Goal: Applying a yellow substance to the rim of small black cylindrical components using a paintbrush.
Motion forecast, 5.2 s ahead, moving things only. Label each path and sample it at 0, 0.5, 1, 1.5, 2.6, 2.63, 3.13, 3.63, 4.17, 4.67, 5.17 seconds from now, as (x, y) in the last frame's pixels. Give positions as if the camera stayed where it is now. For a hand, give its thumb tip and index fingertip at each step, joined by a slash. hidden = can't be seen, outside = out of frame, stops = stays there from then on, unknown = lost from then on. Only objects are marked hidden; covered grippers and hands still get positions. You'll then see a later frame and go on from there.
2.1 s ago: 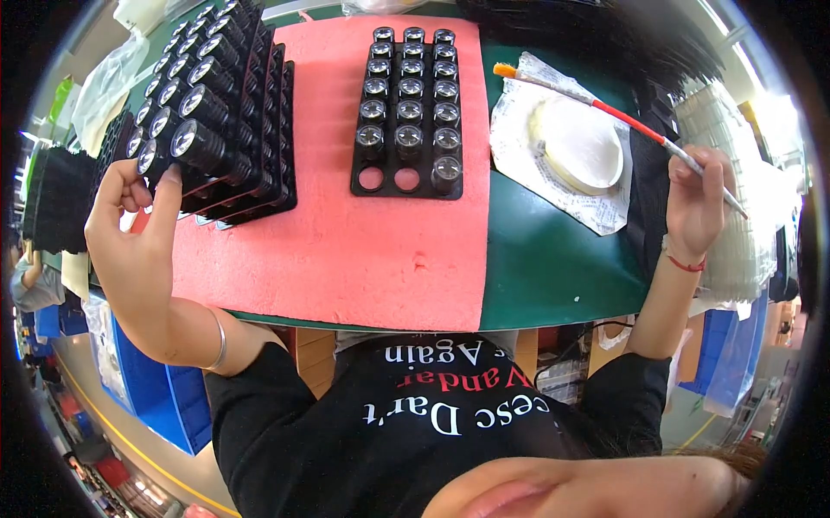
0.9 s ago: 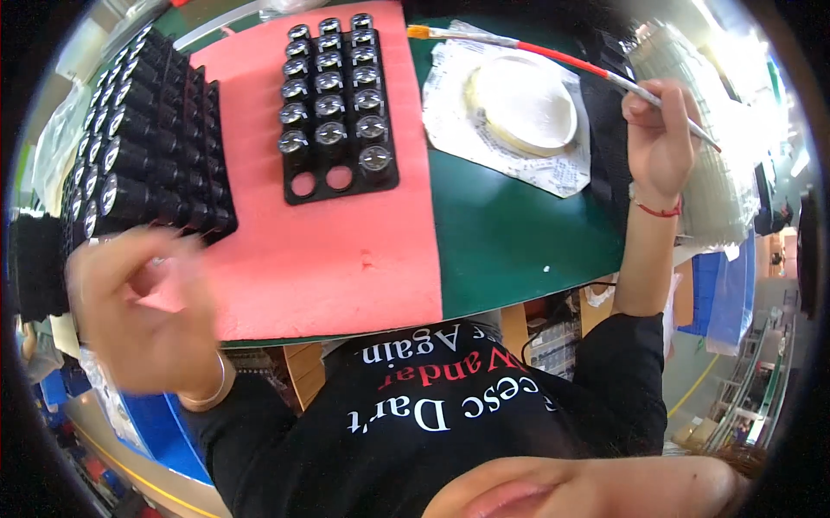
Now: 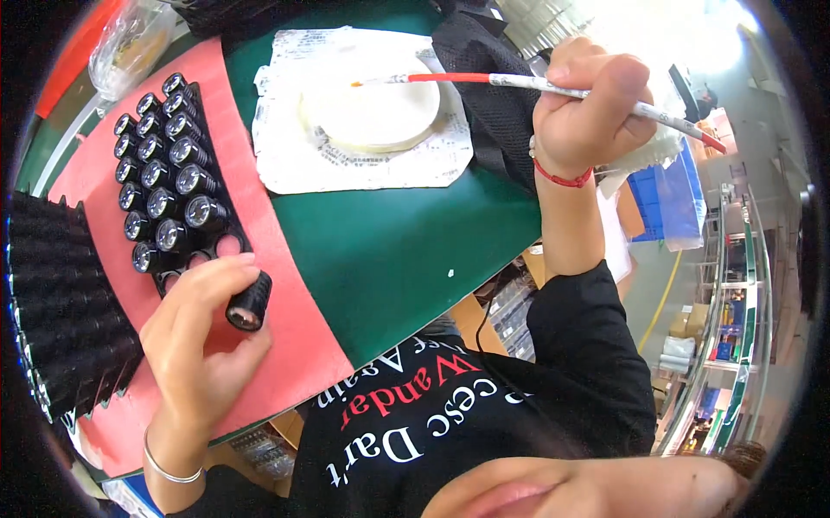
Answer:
red-handled paintbrush: (538, 83) (529, 74) (439, 138) (414, 137) (445, 24) (443, 22) (459, 15) (509, 17) (626, 84) hidden hidden
black cylindrical lens component: (249, 300) (266, 306) (232, 269) (228, 268) (84, 457) hidden (51, 396) hidden hidden hidden hidden
left hand: (249, 313)/(243, 270) (258, 317)/(263, 270) (259, 294)/(239, 268) (254, 293)/(236, 274) unknown
right hand: (633, 65)/(572, 82) (621, 38)/(568, 65) (630, 46)/(571, 68) (581, 53)/(523, 82) (592, 9)/(546, 16) (592, 4)/(544, 10) (590, 8)/(544, 7) (577, 1)/(534, 9) (604, 3)/outside unknown

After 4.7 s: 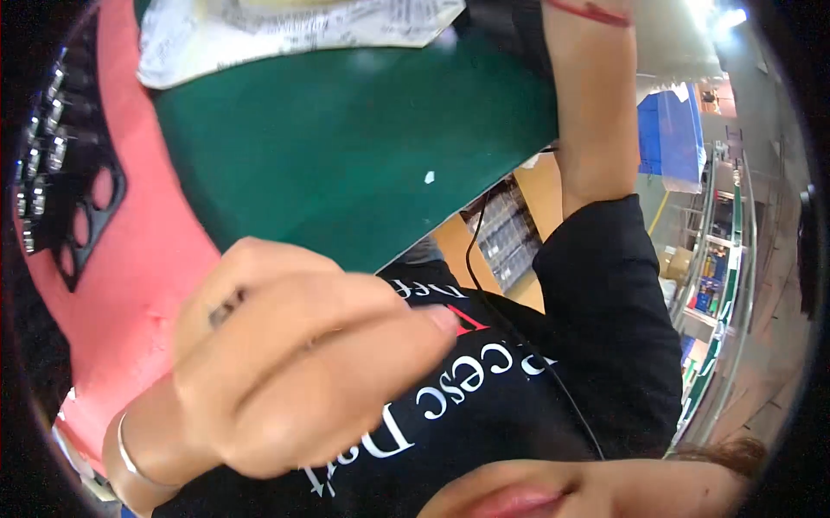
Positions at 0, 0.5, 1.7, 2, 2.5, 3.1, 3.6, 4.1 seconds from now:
left hand: (372, 333)/(417, 320) (396, 403)/(500, 475) (383, 339)/(468, 279) (374, 336)/(455, 273) (395, 350)/(417, 316) (392, 329)/(411, 313) unknown

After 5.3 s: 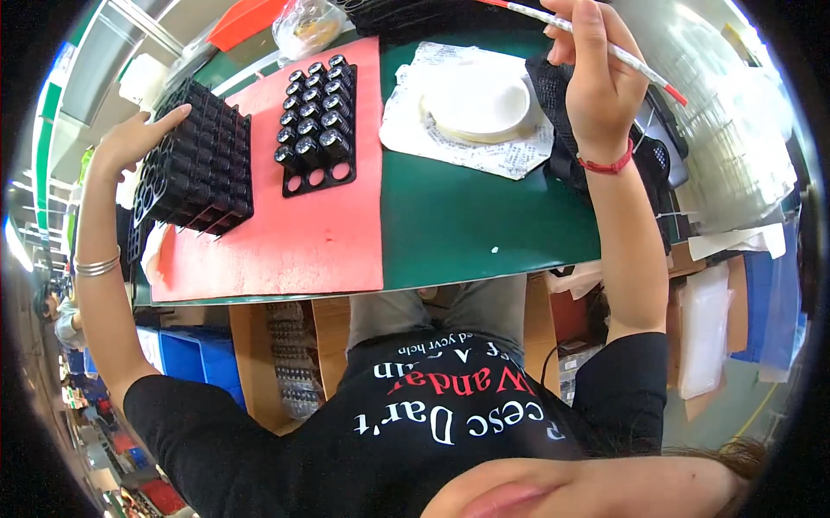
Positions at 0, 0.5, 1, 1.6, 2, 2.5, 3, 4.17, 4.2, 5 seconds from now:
red-handled paintbrush: (551, 19) (567, 24) (546, 28) (530, 27) (547, 55) (565, 79) (571, 91) (564, 70) (562, 67) (478, 131)
black cylindrical lens component: (285, 157) (285, 157) (285, 157) (290, 154) (353, 222) (349, 222) (335, 214) (325, 194) (324, 192) (329, 171)
left hand: (186, 109)/(145, 117) (189, 102)/(165, 111) (215, 108)/(181, 81) (293, 164)/(277, 150) (338, 239)/(342, 208) (339, 232)/(348, 202) (335, 233)/(337, 195) (329, 218)/(328, 181) (328, 214)/(327, 178) (331, 191)/(331, 169)
right hand: (612, 21)/(574, 26) (643, 32)/(608, 23) (621, 27)/(583, 20) (604, 25)/(565, 22) (629, 35)/(580, 48) (658, 52)/(615, 67) (677, 68)/(621, 82) (675, 29)/(635, 57) (669, 24)/(630, 52) (550, 82)/(542, 76)

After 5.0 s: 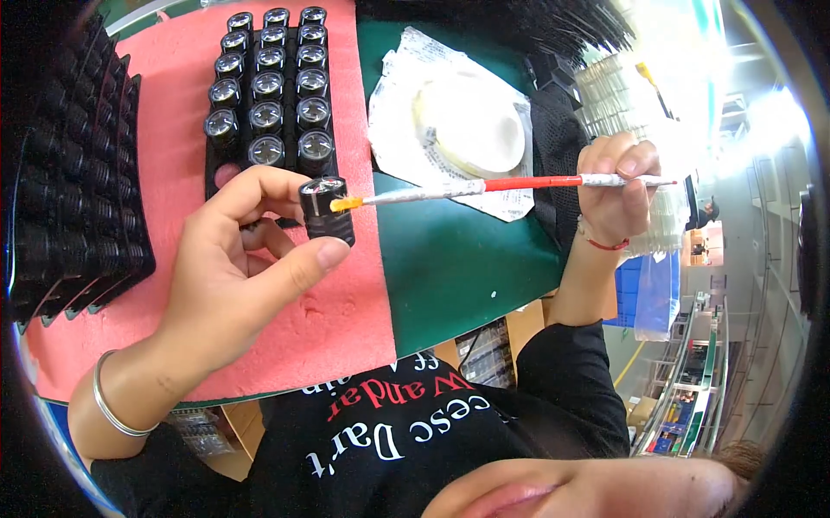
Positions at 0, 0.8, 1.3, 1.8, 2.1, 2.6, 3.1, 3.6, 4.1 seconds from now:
red-handled paintbrush: (525, 183) (513, 169) (509, 182) (502, 171) (502, 166) (534, 118) (565, 102) (578, 101) (577, 96)
black cylindrical lens component: (327, 211) (318, 204) (312, 208) (314, 208) (316, 206) (328, 228) hidden hidden hidden
left hand: (337, 249)/(318, 204) (320, 236)/(313, 180) (331, 247)/(300, 207) (330, 245)/(306, 199) (324, 243)/(312, 191) (337, 271)/(323, 213) unknown
right hand: (640, 189)/(623, 168) (620, 175)/(605, 162) (646, 186)/(612, 167) (633, 169)/(597, 159) (632, 162)/(596, 153) (650, 140)/(618, 130) (652, 134)/(625, 121) (651, 130)/(627, 118) (640, 118)/(616, 105)

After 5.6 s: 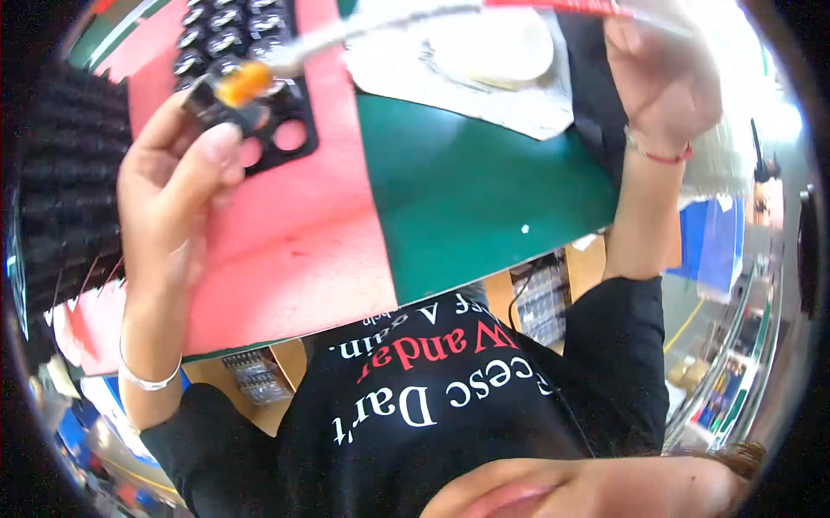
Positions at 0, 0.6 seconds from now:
red-handled paintbrush: (490, 4) (509, 20)
black cylindrical lens component: (223, 106) (259, 99)
left hand: (233, 120)/(241, 87) (262, 126)/(250, 107)
right hand: (724, 55)/(686, 29) (703, 57)/(663, 27)

